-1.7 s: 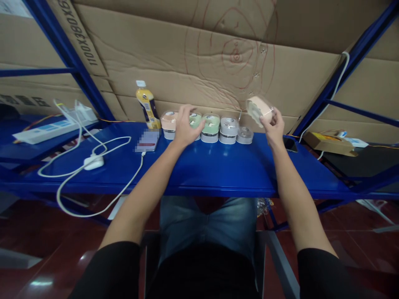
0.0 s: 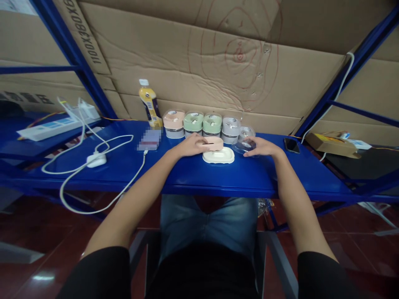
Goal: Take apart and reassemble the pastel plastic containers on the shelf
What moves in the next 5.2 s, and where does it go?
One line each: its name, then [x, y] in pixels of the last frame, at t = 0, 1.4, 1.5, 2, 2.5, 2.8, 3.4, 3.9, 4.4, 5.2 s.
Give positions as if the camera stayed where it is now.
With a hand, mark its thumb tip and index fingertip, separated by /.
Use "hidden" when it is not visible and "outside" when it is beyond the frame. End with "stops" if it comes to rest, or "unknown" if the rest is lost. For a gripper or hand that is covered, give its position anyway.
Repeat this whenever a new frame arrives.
pink plastic container with clear lid: [213, 145] [224, 152] [224, 152] [224, 151] [224, 154] [229, 154] [265, 139] [262, 135] stops
grey plastic container with clear lid: [247, 135] [247, 135] [247, 135] [247, 135] [247, 135] [247, 135] [247, 135] [246, 135] [252, 155] [221, 153]
left hand: [209, 150]/[207, 144] [225, 165]/[221, 133] [225, 164]/[221, 133] [223, 165]/[221, 136] [220, 167]/[225, 143] [218, 161]/[220, 141] [218, 158]/[219, 144] [218, 158]/[219, 145] [221, 160]/[220, 144] [222, 165]/[222, 142]
right hand: [243, 156]/[241, 142] [225, 161]/[218, 144] [225, 161]/[217, 144] [226, 158]/[221, 141] [230, 165]/[222, 143] [233, 164]/[236, 146] [261, 145]/[272, 139] [251, 144]/[250, 131] [246, 153]/[259, 145] [233, 146]/[232, 140]

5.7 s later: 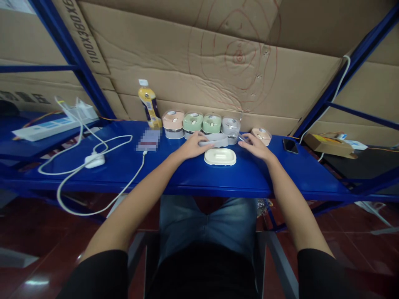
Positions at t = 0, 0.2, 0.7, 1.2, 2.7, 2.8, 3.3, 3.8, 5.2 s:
grey plastic container with clear lid: [214, 142] [209, 142] [222, 152] [222, 154] [248, 148] [247, 143] [244, 133] hidden [245, 135]
grey plastic container with clear lid: [231, 126] [231, 126] [231, 126] [231, 126] [231, 126] [231, 126] [231, 126] [229, 127] [222, 150]
left hand: [213, 147]/[210, 146] [209, 148]/[204, 146] [221, 164]/[218, 139] [221, 167]/[221, 142] [218, 156]/[218, 151] [218, 156]/[218, 151] [218, 157]/[217, 152] [218, 156]/[217, 151] [219, 158]/[219, 153]
right hand: [237, 143]/[239, 138] [236, 151]/[239, 140] [225, 160]/[223, 140] [220, 163]/[217, 144] [245, 156]/[255, 144] [244, 151]/[253, 141] [235, 136]/[238, 125] [232, 135]/[231, 121] [234, 143]/[237, 136]

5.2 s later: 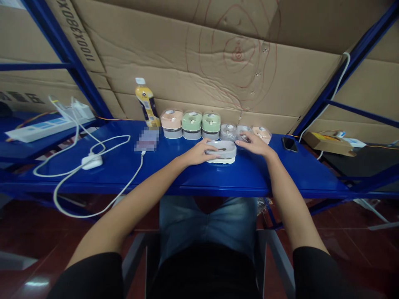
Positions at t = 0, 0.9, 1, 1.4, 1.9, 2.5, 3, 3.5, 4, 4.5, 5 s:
grey plastic container with clear lid: [221, 149] [222, 149] [221, 150] [221, 151] [249, 120] [262, 127] stops
green plastic container with clear lid: [211, 122] [211, 122] [211, 122] [211, 122] [211, 122] [211, 122] [211, 122] [212, 123] [220, 149] [217, 151] [215, 149]
left hand: [219, 157]/[219, 153] [222, 163]/[218, 136] [222, 163]/[218, 136] [220, 163]/[218, 140] [215, 158]/[213, 141] [216, 155]/[215, 142] [221, 137]/[223, 120] [216, 134]/[223, 123] [211, 156]/[222, 149] [215, 165]/[213, 137] [213, 153]/[212, 151]
right hand: [234, 142]/[237, 135] [222, 158]/[218, 139] [220, 160]/[215, 140] [219, 162]/[215, 141] [240, 135]/[247, 117] [256, 130]/[275, 122] [262, 128]/[279, 123] [265, 125]/[278, 120] [218, 158]/[216, 138] [217, 153]/[218, 137] [234, 150]/[237, 139]

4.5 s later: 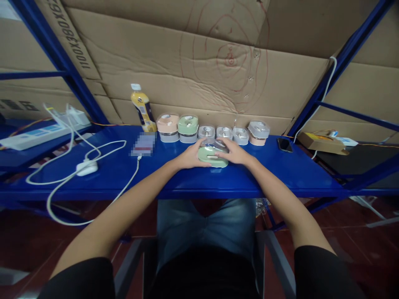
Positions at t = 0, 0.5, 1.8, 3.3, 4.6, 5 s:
left hand: [212, 167]/[209, 140] [209, 155]/[208, 154] [215, 167]/[213, 139] [209, 166]/[208, 145] [209, 166]/[209, 144] [209, 163]/[207, 142]
right hand: [213, 155]/[214, 140] [230, 152]/[233, 141] [212, 168]/[209, 145] [212, 169]/[209, 146] [213, 168]/[209, 145] [218, 163]/[214, 141]

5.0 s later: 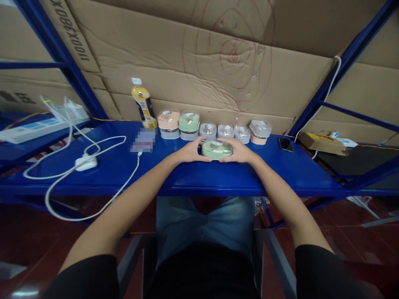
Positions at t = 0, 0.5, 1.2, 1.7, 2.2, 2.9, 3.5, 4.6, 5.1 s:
green plastic container with clear lid: [217, 149] [241, 120] [244, 125] stops
grey plastic container with clear lid: [225, 132] [225, 132] [225, 133] [226, 146] [211, 151] [204, 143] [211, 150] [225, 148] [227, 136]
left hand: [210, 161]/[209, 139] [211, 156]/[209, 142] [211, 156]/[209, 148] [211, 155]/[208, 141] [211, 166]/[213, 139] [203, 147]/[202, 145] [209, 158]/[209, 138] [206, 147]/[207, 134] [214, 146]/[213, 136]
right hand: [219, 161]/[216, 139] [233, 123]/[246, 115] [213, 140]/[219, 126] [217, 140]/[228, 134] [208, 163]/[205, 142] [230, 147]/[235, 139] [223, 148]/[225, 131] [226, 157]/[227, 140] [231, 143]/[231, 138]

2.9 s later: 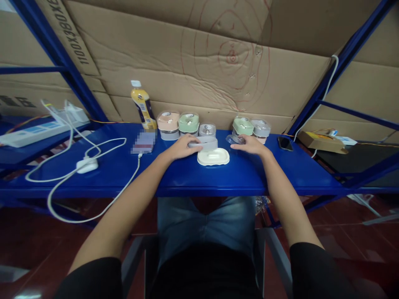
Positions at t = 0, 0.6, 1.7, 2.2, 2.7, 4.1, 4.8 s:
grey plastic container with clear lid: [204, 144] [211, 151] [225, 148] [226, 136] [225, 132] stops
grey plastic container with clear lid: [207, 131] [207, 131] [207, 131] [208, 136] [213, 149] [213, 147] [217, 151]
left hand: [203, 148]/[202, 146] [209, 159]/[209, 139] [206, 148]/[207, 135] [214, 146]/[213, 137] [213, 159]/[214, 141] [212, 155]/[211, 139] [217, 164]/[215, 139]
right hand: [230, 147]/[235, 139] [223, 148]/[224, 131] [226, 158]/[226, 140] [231, 143]/[231, 138] [219, 148]/[218, 142] [232, 146]/[234, 133] [215, 163]/[211, 143]

